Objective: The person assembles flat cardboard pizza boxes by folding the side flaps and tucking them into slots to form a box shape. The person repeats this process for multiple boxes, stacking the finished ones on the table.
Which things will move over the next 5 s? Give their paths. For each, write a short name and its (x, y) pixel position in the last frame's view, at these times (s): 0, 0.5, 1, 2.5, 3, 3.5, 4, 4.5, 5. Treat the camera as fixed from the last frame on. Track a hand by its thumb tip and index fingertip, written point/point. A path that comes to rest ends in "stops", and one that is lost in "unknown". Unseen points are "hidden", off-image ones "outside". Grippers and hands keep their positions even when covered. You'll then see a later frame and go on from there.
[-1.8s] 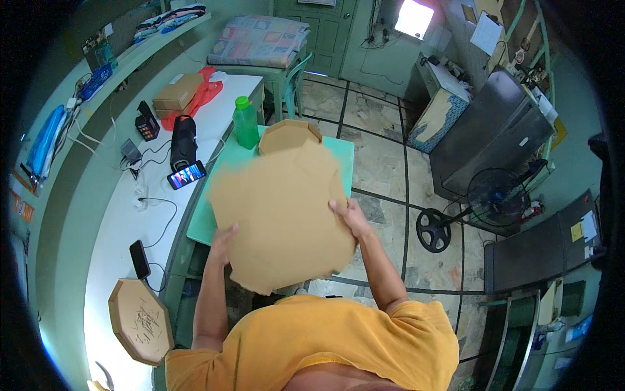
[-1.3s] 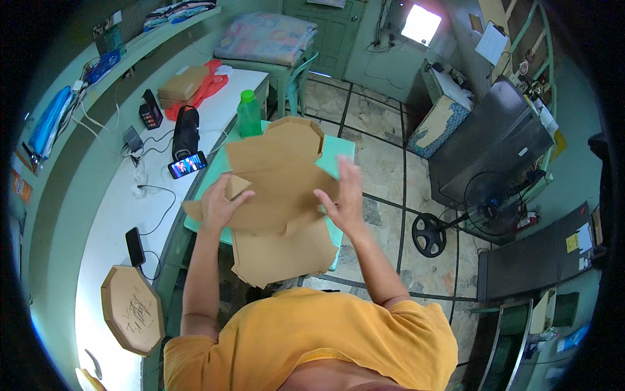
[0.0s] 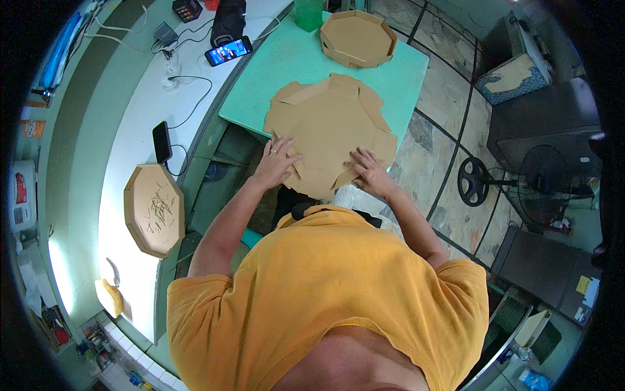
octagonal brown cardboard pizza box: (329, 135) (332, 129) (334, 127) (310, 94) (334, 101) (321, 124) (333, 127) (332, 126) (328, 125)
left hand: (291, 166)/(298, 153) (311, 163)/(309, 159) (309, 171)/(313, 160) (280, 140)/(280, 132) (289, 133)/(287, 121) (267, 144)/(272, 140) (164, 158)/(150, 153) (309, 165)/(310, 159) (316, 164)/(316, 159)
right hand: (358, 179)/(351, 166) (349, 164)/(344, 155) (342, 185)/(345, 158) (339, 141)/(350, 113) (377, 129)/(374, 121) (358, 139)/(355, 137) (363, 151)/(361, 153) (352, 158)/(350, 150) (347, 178)/(347, 151)

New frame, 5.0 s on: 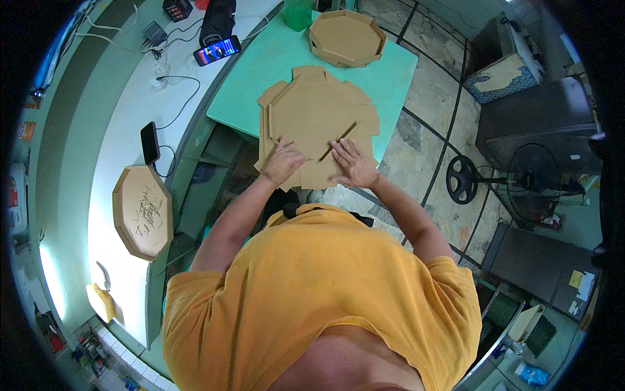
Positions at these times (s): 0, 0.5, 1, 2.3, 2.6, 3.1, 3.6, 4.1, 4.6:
octagonal brown cardboard pizza box: (315, 124) (316, 117) (316, 115) (327, 112) (323, 109) (329, 119) (311, 124) stops
left hand: (303, 164)/(303, 159) (303, 156)/(300, 151) (309, 163)/(305, 155) (279, 129)/(278, 119) (276, 121)/(273, 114) (164, 163)/(163, 157) (273, 155)/(273, 149) (297, 156)/(294, 152) (297, 157)/(299, 152)
right hand: (335, 178)/(335, 151) (330, 148)/(337, 145) (328, 162)/(332, 156) (375, 124)/(371, 119) (367, 122)/(368, 118) (361, 134)/(361, 134) (355, 161)/(352, 148) (331, 144)/(329, 139) (331, 180)/(328, 142)

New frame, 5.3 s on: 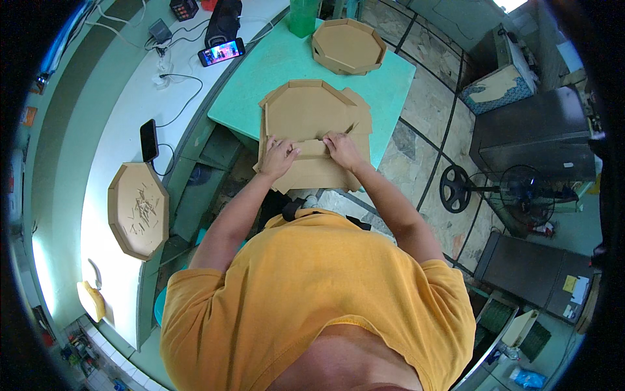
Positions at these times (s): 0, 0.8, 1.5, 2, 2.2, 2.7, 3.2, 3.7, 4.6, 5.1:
octagonal brown cardboard pizza box: (311, 117) (310, 93) (321, 112) (326, 114) (328, 116) (317, 124) (322, 118) (330, 126) (322, 128) (321, 126)
left hand: (298, 151)/(296, 148) (294, 143)/(286, 135) (281, 129)/(280, 123) (285, 126)/(281, 115) (276, 123)/(280, 120) (201, 156)/(203, 148) (270, 128)/(274, 124) (130, 191)/(135, 185) (299, 160)/(297, 156) (304, 163)/(303, 159)
right hand: (326, 140)/(327, 141) (318, 141)/(319, 137) (361, 126)/(378, 103) (370, 126)/(372, 120) (367, 128)/(368, 122) (348, 139)/(345, 137) (353, 133)/(349, 131) (355, 142)/(352, 141) (338, 159)/(338, 154) (330, 187)/(337, 159)

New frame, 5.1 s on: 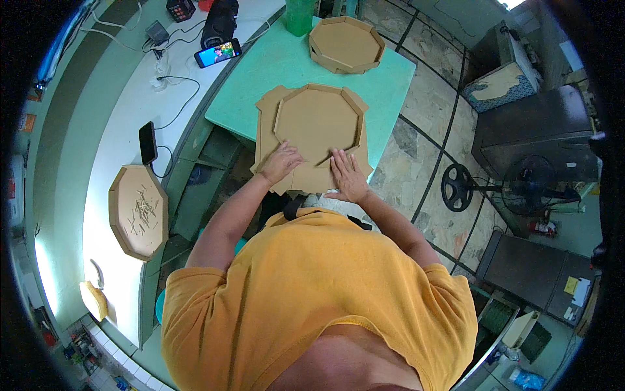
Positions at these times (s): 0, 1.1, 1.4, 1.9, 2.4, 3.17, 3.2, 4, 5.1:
octagonal brown cardboard pizza box: (318, 126) (305, 114) (294, 96) (305, 107) (312, 108) (360, 28) (359, 28) (352, 35) (352, 35)
octagonal brown cardboard pizza box: (266, 122) (266, 122) (266, 122) (266, 122) (266, 122) (266, 122) (266, 122) (313, 136) (323, 103)
left hand: (301, 164)/(300, 159) (300, 155)/(295, 147) (290, 133)/(290, 132) (278, 127)/(278, 121) (272, 122)/(276, 120) (123, 209)/(106, 214) (122, 207)/(105, 213) (271, 136)/(269, 132) (300, 102)/(275, 91)
right hand: (327, 188)/(334, 160) (329, 161)/(327, 156) (312, 158)/(305, 144) (350, 136)/(354, 126) (368, 124)/(363, 126) (384, 55)/(376, 61) (384, 53)/(376, 60) (356, 146)/(365, 142) (363, 103)/(401, 93)

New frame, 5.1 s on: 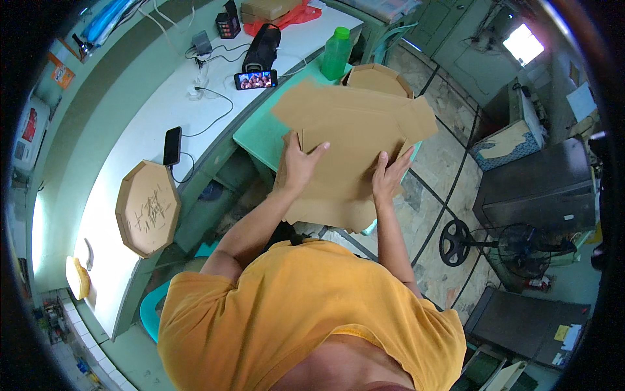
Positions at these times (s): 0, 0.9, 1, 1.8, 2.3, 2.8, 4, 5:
octagonal brown cardboard pizza box: (347, 147) (339, 165) (325, 174) (329, 171) (330, 168) (331, 161) (305, 134) (319, 166)
left hand: (328, 142)/(306, 128) (308, 177)/(297, 165) (302, 184)/(292, 176) (305, 197)/(305, 193) (315, 197)/(316, 192) (312, 191)/(311, 186) (281, 176)/(281, 168) (265, 177)/(269, 178)
right hand: (381, 152)/(415, 147) (365, 161)/(390, 148) (353, 169)/(374, 155) (346, 196)/(344, 191) (333, 227)/(343, 192) (340, 194)/(346, 193) (341, 166)/(363, 142) (345, 187)/(341, 188)

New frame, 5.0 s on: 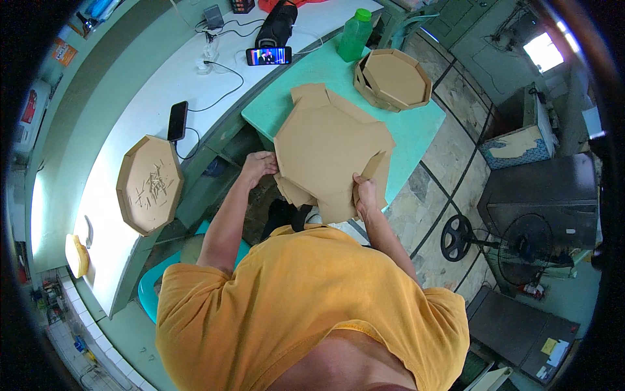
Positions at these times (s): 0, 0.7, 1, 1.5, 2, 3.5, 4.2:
octagonal brown cardboard pizza box: (330, 149) (344, 152) (343, 153) (344, 151) (344, 149) (317, 130) (342, 140)
left hand: (273, 157)/(277, 157) (256, 155)/(256, 152) (312, 182)/(318, 175) (318, 178)/(318, 175) (312, 188)/(319, 176) (281, 166)/(283, 160) (298, 145)/(290, 134)
right hand: (355, 173)/(351, 173) (366, 197)/(369, 187) (361, 188)/(355, 179) (347, 186)/(349, 175) (340, 200)/(351, 175) (349, 156)/(366, 136) (374, 159)/(373, 156)

